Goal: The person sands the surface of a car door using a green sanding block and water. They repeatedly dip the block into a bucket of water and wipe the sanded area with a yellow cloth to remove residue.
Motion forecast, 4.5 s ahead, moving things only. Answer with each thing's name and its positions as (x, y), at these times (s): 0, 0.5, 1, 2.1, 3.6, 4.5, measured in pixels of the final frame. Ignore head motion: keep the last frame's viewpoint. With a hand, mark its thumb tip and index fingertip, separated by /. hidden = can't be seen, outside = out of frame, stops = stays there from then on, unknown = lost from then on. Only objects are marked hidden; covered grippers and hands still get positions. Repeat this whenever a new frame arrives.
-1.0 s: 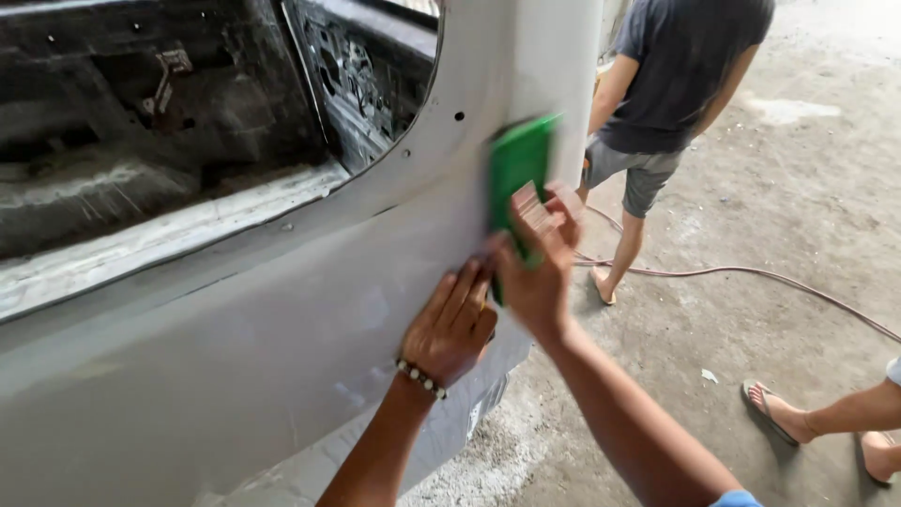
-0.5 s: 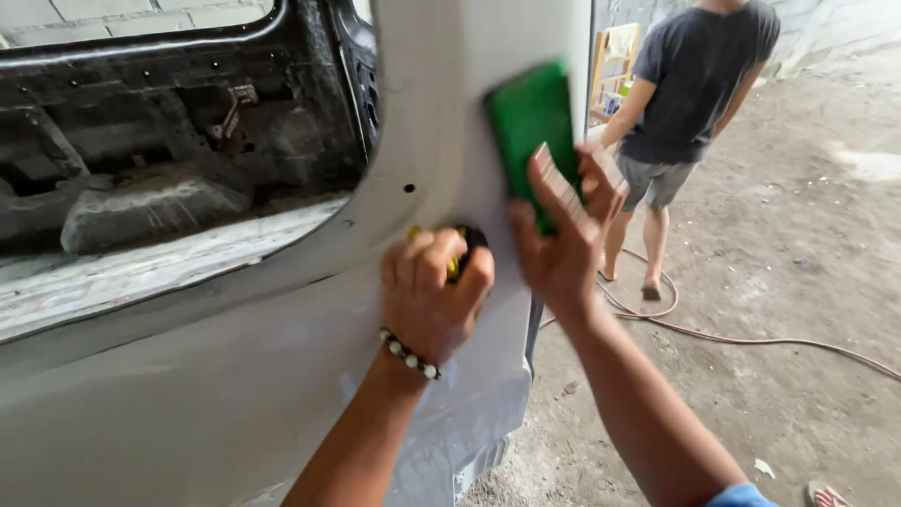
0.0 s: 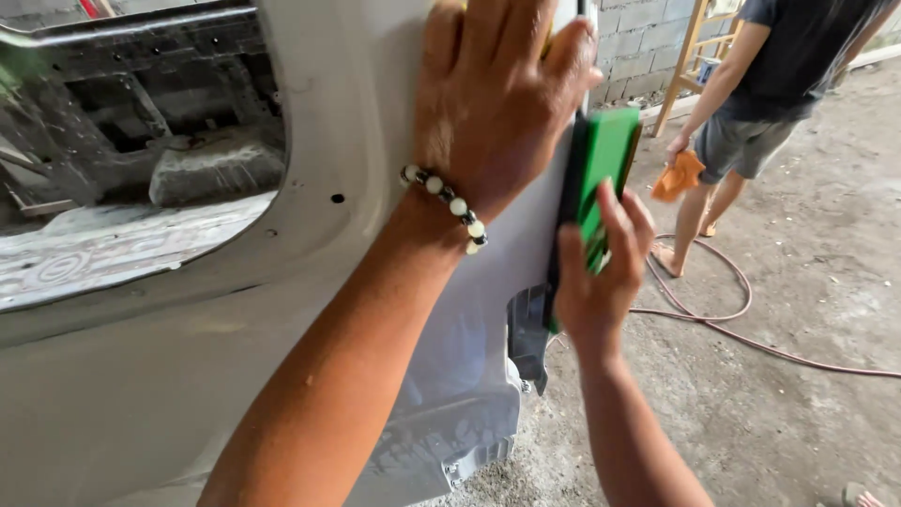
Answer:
green sanding block: (600, 197) (576, 259) (579, 173) (603, 126) (492, 289) (517, 315)
yellow and dark gray cloth: (428, 197) (484, 132) (457, 226) (486, 245) (439, 348) (410, 448)
left hand: (591, 65)/(571, 34) (517, 183)/(515, 166) (479, 250)/(488, 217) (508, 243)/(509, 230) (465, 346)/(432, 333) (433, 457)/(419, 437)
right hand: (570, 229)/(603, 188) (555, 295)/(583, 253) (540, 221)/(577, 171) (601, 173)/(616, 123) (514, 316)/(517, 285) (523, 353)/(518, 336)

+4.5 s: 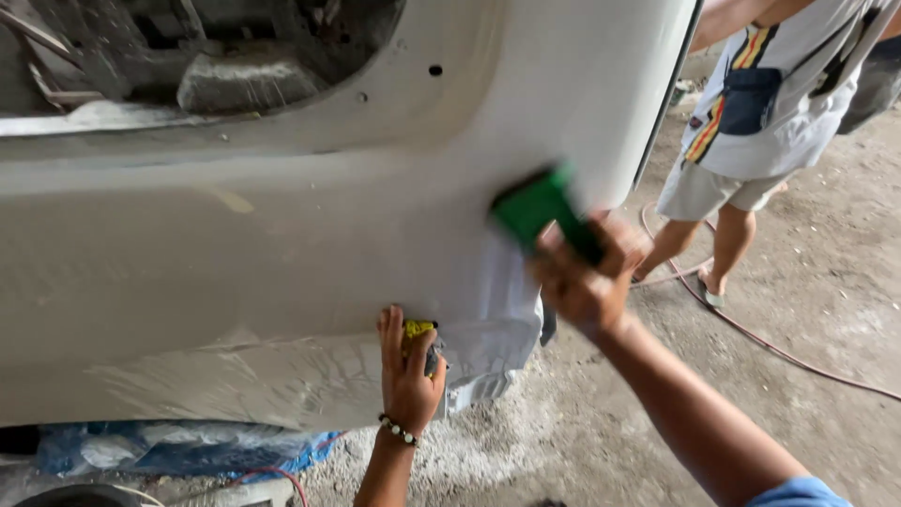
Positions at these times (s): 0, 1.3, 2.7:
green sanding block: (546, 218) (553, 382) (466, 351)
yellow and dark gray cloth: (422, 342) (506, 444) (492, 268)
left hand: (440, 355)/(433, 332) (506, 433)/(499, 419) (482, 277)/(486, 261)
right hand: (545, 255)/(545, 236) (556, 412)/(563, 360) (485, 332)/(521, 328)

